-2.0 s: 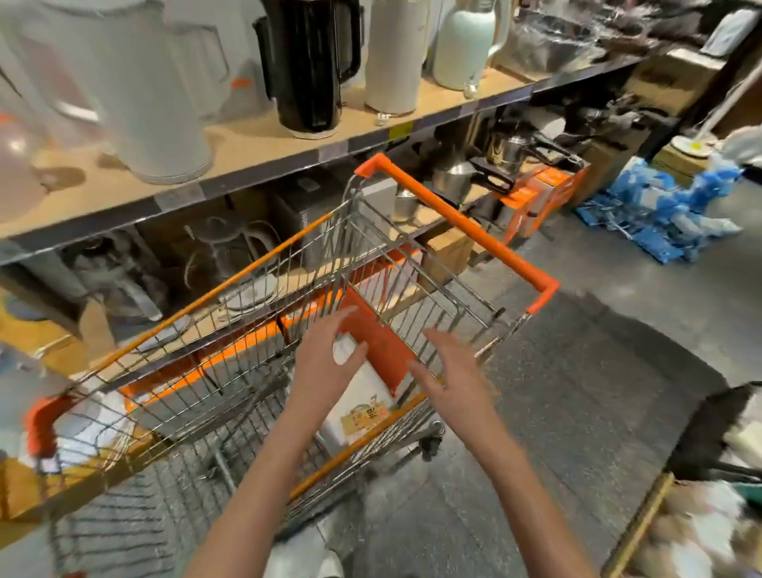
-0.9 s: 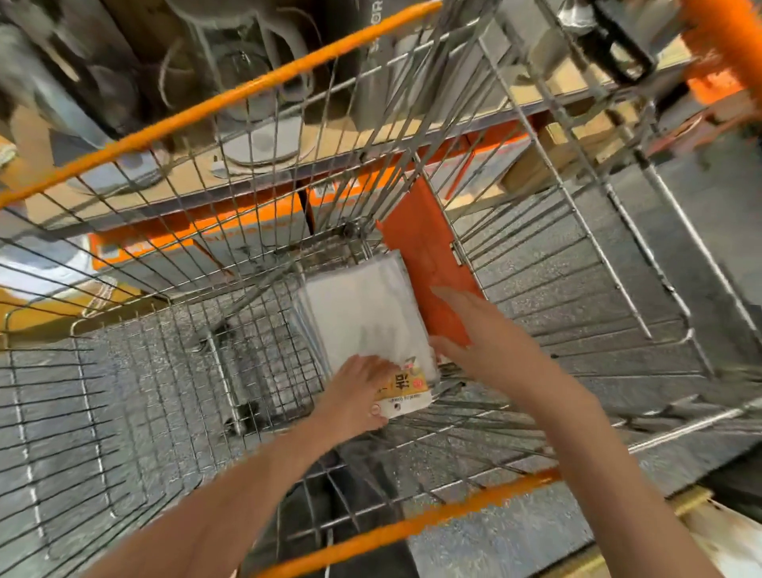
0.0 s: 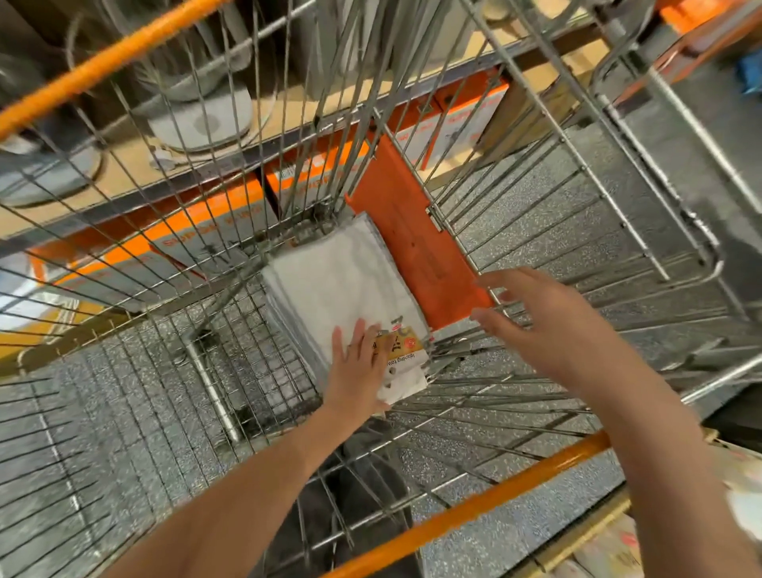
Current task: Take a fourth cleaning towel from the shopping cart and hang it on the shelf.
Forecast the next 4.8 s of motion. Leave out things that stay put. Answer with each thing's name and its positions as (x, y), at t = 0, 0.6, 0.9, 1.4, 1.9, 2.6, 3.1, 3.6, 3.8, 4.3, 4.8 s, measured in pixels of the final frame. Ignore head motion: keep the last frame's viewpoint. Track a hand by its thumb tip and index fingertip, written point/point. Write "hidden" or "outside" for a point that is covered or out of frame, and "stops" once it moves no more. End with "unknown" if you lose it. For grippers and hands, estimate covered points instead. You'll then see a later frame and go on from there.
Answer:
bunch of white cleaning towels: (343, 298) (343, 298) (343, 298) (343, 299) (344, 299) (341, 267) (405, 125) outside hidden hidden hidden
left hand: (391, 402)/(383, 327) (391, 374)/(404, 318) (407, 387)/(404, 340) (372, 401)/(403, 369) (380, 396)/(411, 361) (363, 319)/(382, 293) (457, 83)/outside unknown
right hand: (468, 309)/(464, 275) (472, 301)/(470, 271) (475, 298)/(471, 267) (477, 297)/(473, 268) (477, 296)/(476, 268) (474, 309)/(476, 284) (347, 335)/(471, 103) unknown

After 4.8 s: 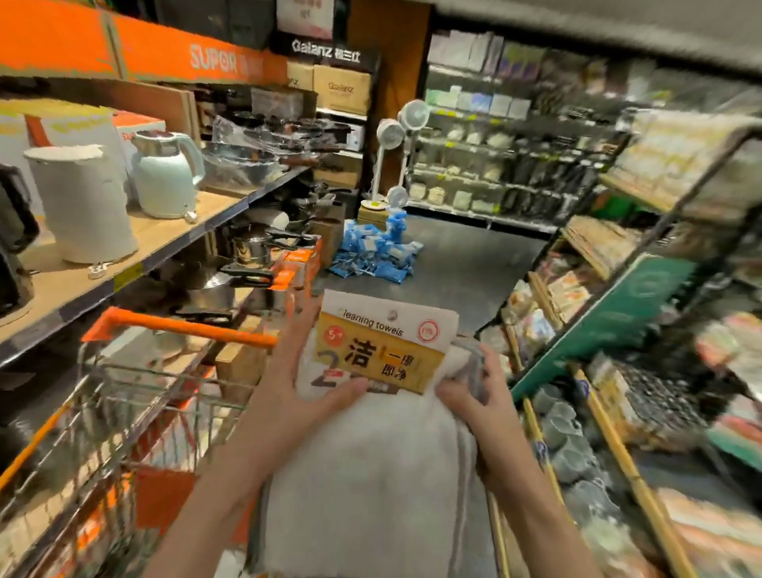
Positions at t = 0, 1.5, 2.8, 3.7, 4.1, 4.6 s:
bunch of white cleaning towels: (371, 447) hidden outside hidden hidden hidden
left hand: (368, 388)/(325, 295) outside outside outside outside outside

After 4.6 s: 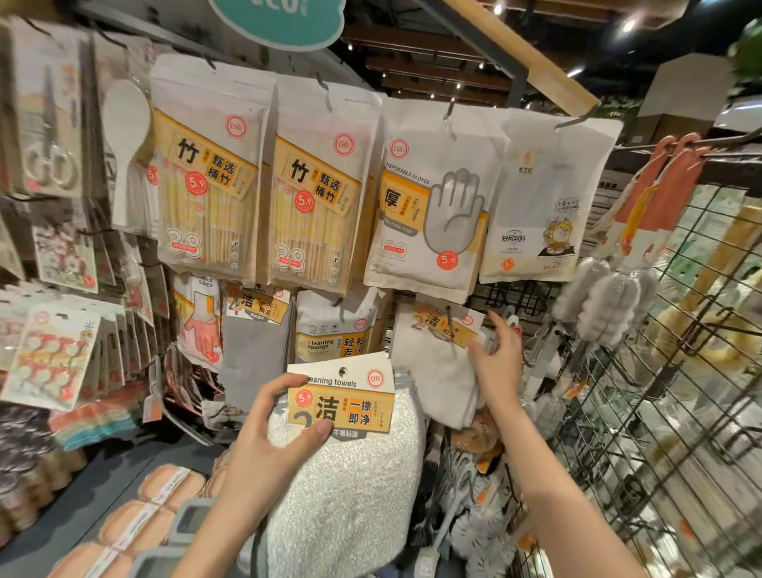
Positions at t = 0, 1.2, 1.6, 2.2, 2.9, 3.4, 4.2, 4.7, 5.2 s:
bunch of white cleaning towels: (343, 471) (387, 449) (403, 433) (344, 420) (330, 406) (316, 403) (326, 419) (340, 423) (357, 416)
white cleaning towel with yellow label: (438, 361) (431, 315) hidden hidden hidden hidden hidden hidden hidden
white cleaning towel with yellow label: hidden hidden (418, 430) (421, 399) (421, 407) (434, 373) (445, 383) (438, 362) (452, 319)
left hand: (332, 431)/(310, 384) (381, 384)/(368, 354) (386, 354)/(381, 331) (360, 330)/(362, 320) (341, 356)/(334, 331) (299, 359)/(291, 334) (312, 375)/(302, 347) (321, 380)/(316, 351) (339, 376)/(334, 344)
right hand: (472, 339)/(488, 313) (420, 356)/(441, 331) (442, 340)/(460, 323) (456, 313)/(474, 295) (464, 340)/(477, 323) (467, 334)/(475, 317) (469, 336)/(479, 322) (465, 319)/(479, 314) (440, 325)/(441, 316)

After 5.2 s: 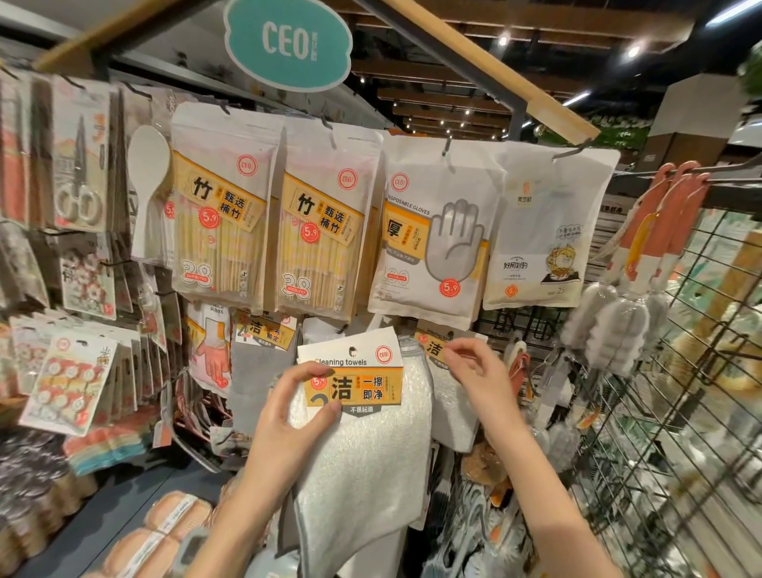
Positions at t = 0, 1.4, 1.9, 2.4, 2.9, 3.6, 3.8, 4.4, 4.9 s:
bunch of white cleaning towels: (357, 447) (364, 470) (364, 486) (299, 488) (318, 465) (335, 466) (339, 466) (356, 467) (357, 477)
white cleaning towel with yellow label: hidden hidden (361, 501) (391, 469) (440, 442) (442, 392) (442, 393) (452, 364) (452, 364)
left hand: (340, 405)/(335, 374) (348, 416)/(322, 370) (357, 424)/(342, 388) (333, 415)/(317, 393) (307, 409)/(293, 388) (321, 414)/(307, 395) (323, 414)/(311, 394) (342, 411)/(313, 354) (347, 416)/(330, 386)
right hand: (443, 352)/(443, 343) (391, 399)/(401, 362) (401, 403)/(418, 376) (447, 373)/(464, 357) (474, 372)/(481, 355) (471, 346)/(485, 337) (470, 355)/(486, 345) (385, 404)/(407, 354) (396, 398)/(414, 380)

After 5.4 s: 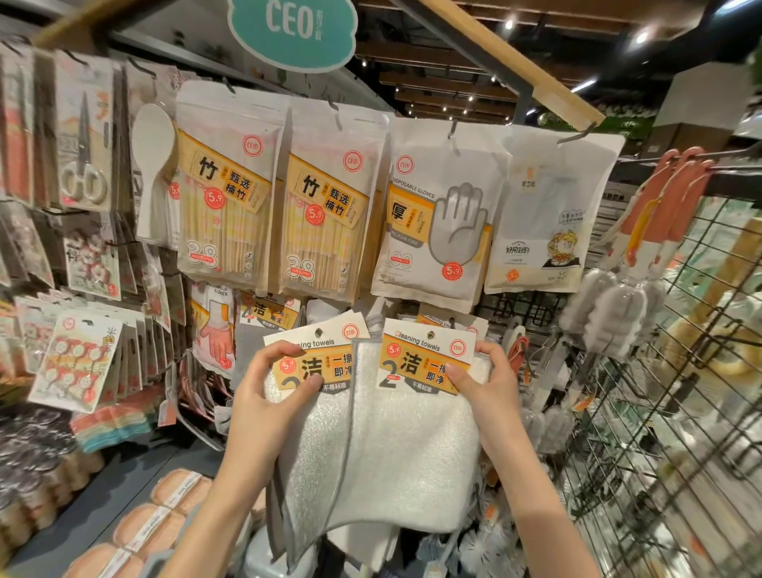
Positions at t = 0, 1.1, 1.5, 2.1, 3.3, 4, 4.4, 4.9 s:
bunch of white cleaning towels: (312, 435) (342, 423) (344, 421) (360, 428) (319, 419) (327, 424) (330, 427) (344, 421)
white cleaning towel with yellow label: (411, 429) (445, 383) (445, 374) (459, 324) (459, 324) (459, 324) hidden hidden
white cleaning towel with yellow label: hidden hidden hidden hidden (421, 416) (445, 405) (442, 378) (449, 372)
left hand: (320, 379)/(304, 356) (321, 382)/(307, 347) (328, 377)/(282, 318) (350, 385)/(316, 326) (297, 365)/(282, 336) (296, 372)/(282, 348) (302, 374)/(299, 360) (318, 381)/(302, 344)
right hand: (445, 366)/(464, 345) (469, 344)/(481, 335) (465, 352)/(488, 340) (392, 340)/(388, 317) (459, 368)/(474, 346) (477, 363)/(487, 343) (471, 348)/(480, 340) (460, 350)/(468, 329)

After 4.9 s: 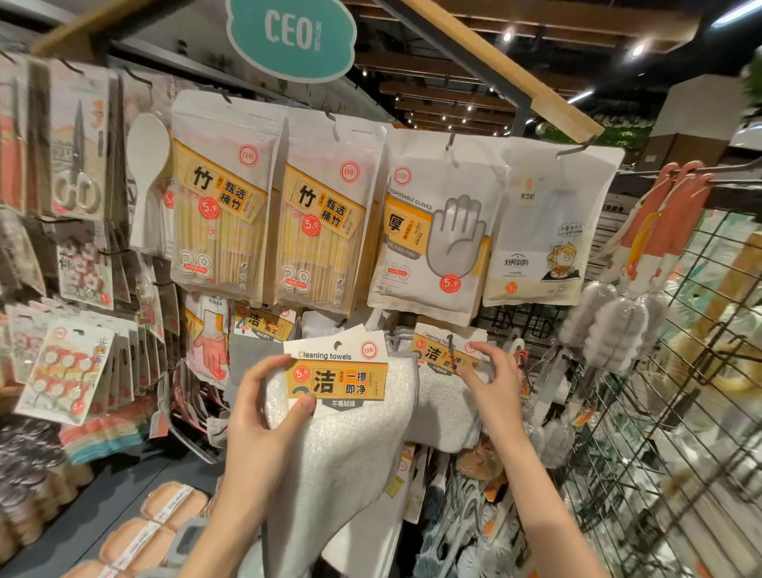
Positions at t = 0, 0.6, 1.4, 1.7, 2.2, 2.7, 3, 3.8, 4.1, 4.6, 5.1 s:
bunch of white cleaning towels: (337, 441) (350, 447) (315, 439) (318, 438) (334, 447) (337, 448) (356, 457) (421, 437) (430, 412) (432, 404) (423, 392)
white cleaning towel with yellow label: (446, 387) (454, 342) (454, 342) (454, 342) hidden hidden hidden hidden hidden hidden hidden
white cleaning towel with yellow label: hidden (357, 440) (410, 438) (426, 425) (440, 397) (442, 390) (449, 336) (449, 336) (449, 336) hidden hidden
left hand: (312, 398)/(294, 361) (328, 397)/(303, 360) (291, 387)/(290, 365) (278, 383)/(283, 372) (299, 396)/(290, 364) (312, 402)/(291, 363) (336, 404)/(315, 365) (320, 408)/(309, 380) (320, 409)/(317, 394) (313, 416)/(308, 405) (292, 420)/(292, 415)
right hand: (459, 365)/(466, 343) (403, 359)/(403, 339) (454, 378)/(469, 366) (473, 372)/(486, 361) (469, 350)/(484, 350) (468, 364)/(480, 350) (425, 359)/(431, 340) (453, 377)/(459, 355) (468, 370)/(477, 350) (469, 358)/(487, 344) (468, 354)/(478, 346)

